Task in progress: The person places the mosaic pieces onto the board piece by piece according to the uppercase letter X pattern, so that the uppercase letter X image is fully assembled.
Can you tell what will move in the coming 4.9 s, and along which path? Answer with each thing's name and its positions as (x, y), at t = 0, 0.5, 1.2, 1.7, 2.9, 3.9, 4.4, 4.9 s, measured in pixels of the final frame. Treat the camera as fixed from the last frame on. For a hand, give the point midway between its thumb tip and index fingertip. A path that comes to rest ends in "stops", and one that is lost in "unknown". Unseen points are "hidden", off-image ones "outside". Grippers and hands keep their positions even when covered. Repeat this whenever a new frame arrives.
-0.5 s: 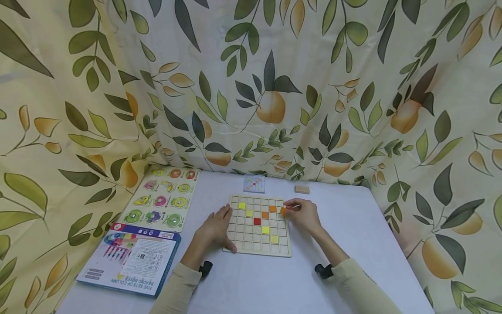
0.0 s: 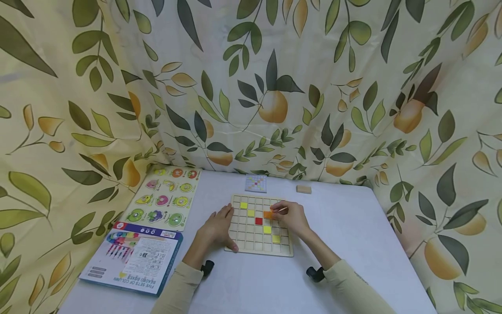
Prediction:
orange square mosaic tile: (269, 215) (257, 224) (250, 227) (250, 227) (250, 228) (250, 228) (250, 228) hidden
orange square mosaic tile: (293, 206) (293, 206) (293, 206) (293, 206) (293, 207) (289, 205) (266, 211) (247, 225)
right hand: (280, 212) (267, 220) (259, 223) (261, 222) (301, 205) (299, 201) (276, 206) (256, 218)

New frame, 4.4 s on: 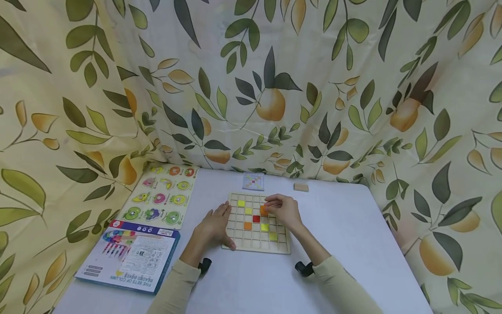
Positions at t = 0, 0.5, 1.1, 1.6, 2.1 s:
orange square mosaic tile: (264, 209) (244, 223) (238, 232) stops
right hand: (274, 204) (254, 216) (248, 225) (248, 228) (256, 222)

